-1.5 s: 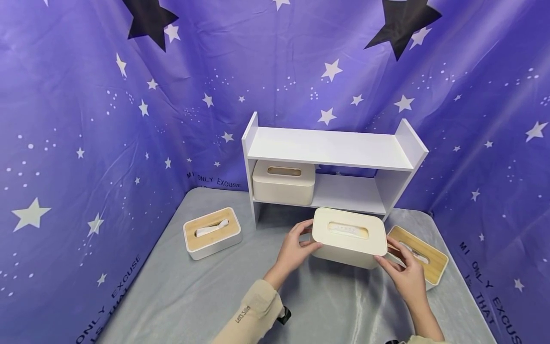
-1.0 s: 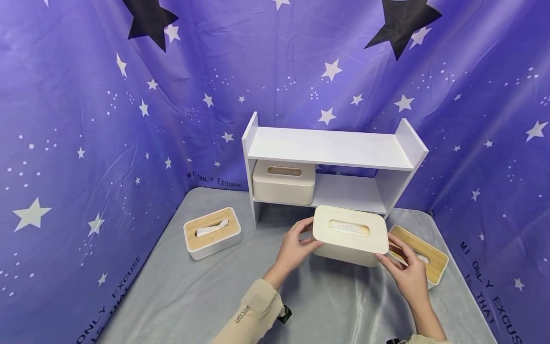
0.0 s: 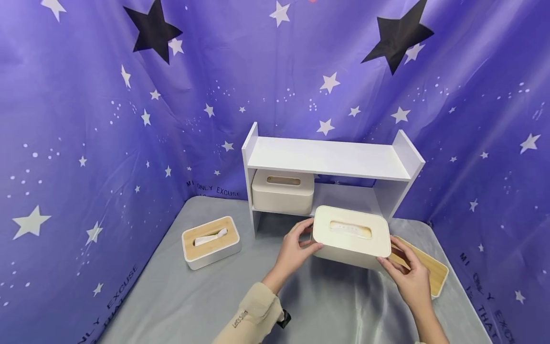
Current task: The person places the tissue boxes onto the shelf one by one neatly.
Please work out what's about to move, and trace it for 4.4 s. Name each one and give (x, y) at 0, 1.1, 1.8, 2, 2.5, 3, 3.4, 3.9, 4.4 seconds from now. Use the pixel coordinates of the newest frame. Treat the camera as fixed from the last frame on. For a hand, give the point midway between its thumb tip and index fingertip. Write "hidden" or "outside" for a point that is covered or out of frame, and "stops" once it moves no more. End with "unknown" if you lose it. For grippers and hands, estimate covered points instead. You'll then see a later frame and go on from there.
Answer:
cream tissue box: (351, 235) (351, 221) (352, 217) (351, 215) (352, 215) (352, 213) (352, 211) stops
left hand: (324, 232) (326, 217) (326, 213) (326, 211) (324, 212) stops
right hand: (391, 249) (393, 233) (391, 228) (391, 227) (392, 224) (391, 222) (391, 220) (393, 223) (391, 226)

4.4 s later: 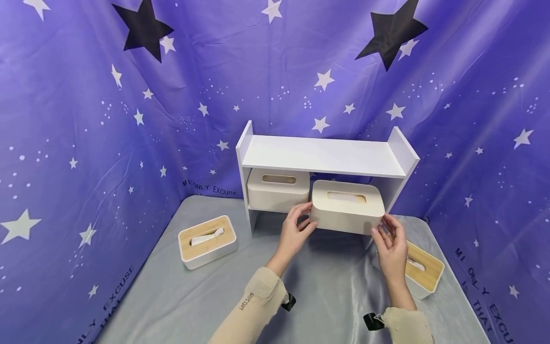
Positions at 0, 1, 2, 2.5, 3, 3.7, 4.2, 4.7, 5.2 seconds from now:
cream tissue box: (346, 205) (347, 198) stops
left hand: (318, 213) (321, 216) (324, 215) (325, 218) (325, 224) (330, 231) (332, 234) (335, 236) (337, 239)
right hand: (386, 223) (379, 224) (371, 221) (367, 222) (369, 228) (376, 238) (386, 247) (400, 254) (422, 262)

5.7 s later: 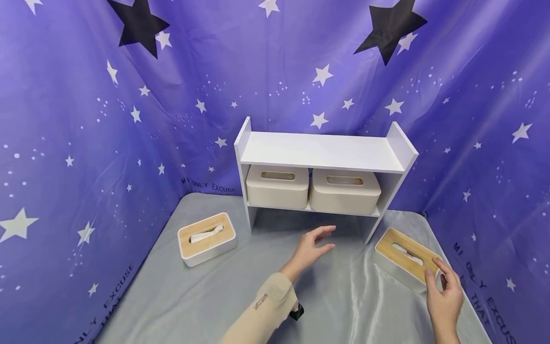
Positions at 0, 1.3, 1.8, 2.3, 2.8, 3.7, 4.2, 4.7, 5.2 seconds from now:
left hand: (339, 237) (362, 250) (367, 253) (380, 258) (384, 259) (388, 259) (384, 267) (383, 257) (388, 250)
right hand: (438, 266) (440, 275) (440, 279) (442, 283) (436, 283) (433, 283) (437, 288) (439, 286) (448, 281)

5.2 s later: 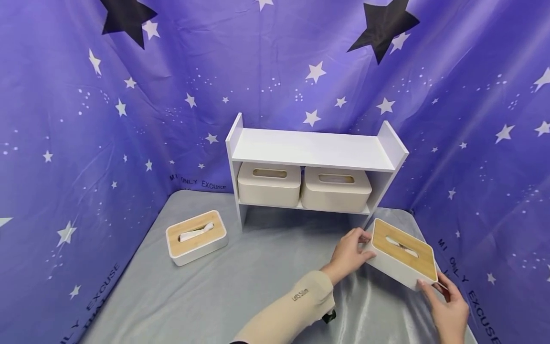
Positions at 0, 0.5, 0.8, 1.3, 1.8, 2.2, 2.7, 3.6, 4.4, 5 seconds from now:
white tissue box with wooden lid: (400, 253) (397, 248) (390, 245) (377, 241) (364, 238) (357, 234) (351, 231) (339, 220) (322, 194) (306, 163)
left hand: (379, 248) (373, 244) (365, 243) (351, 242) (337, 241) (330, 240) (322, 238) (310, 232) (290, 208) (272, 176)
right hand: (435, 278) (434, 272) (426, 270) (415, 266) (402, 261) (396, 255) (390, 252) (381, 241) (364, 211) (349, 176)

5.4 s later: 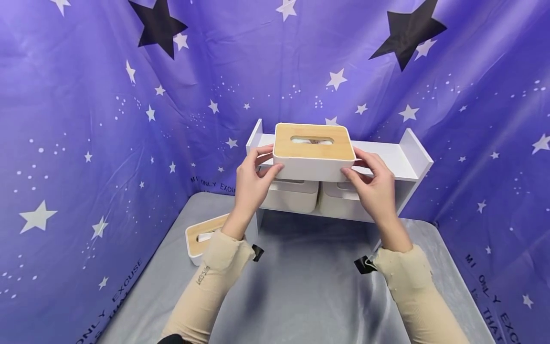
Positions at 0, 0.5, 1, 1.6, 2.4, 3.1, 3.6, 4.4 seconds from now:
white tissue box with wooden lid: (313, 150) (305, 146) (300, 145) stops
left hand: (282, 156) (279, 146) (274, 145) (274, 145) (252, 179) (211, 216) (194, 236) (197, 250)
right hand: (353, 158) (343, 149) (335, 147) (334, 151) (300, 201) (265, 229) (251, 239) (247, 246)

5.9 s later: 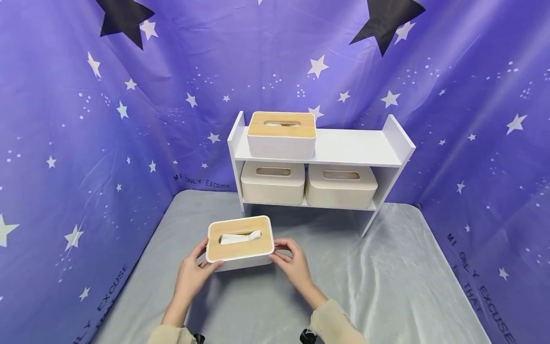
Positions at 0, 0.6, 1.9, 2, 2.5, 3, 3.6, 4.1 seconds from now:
white tissue box with wooden lid: (241, 243) (263, 241) (320, 213) (325, 210) (353, 188) (371, 163) (364, 151) (360, 140)
left hand: (218, 250) (238, 247) (285, 220) (289, 216) (312, 193) (333, 165) (336, 151) (339, 154)
right hand: (275, 251) (299, 254) (367, 234) (375, 232) (411, 212) (429, 180) (417, 156) (408, 145)

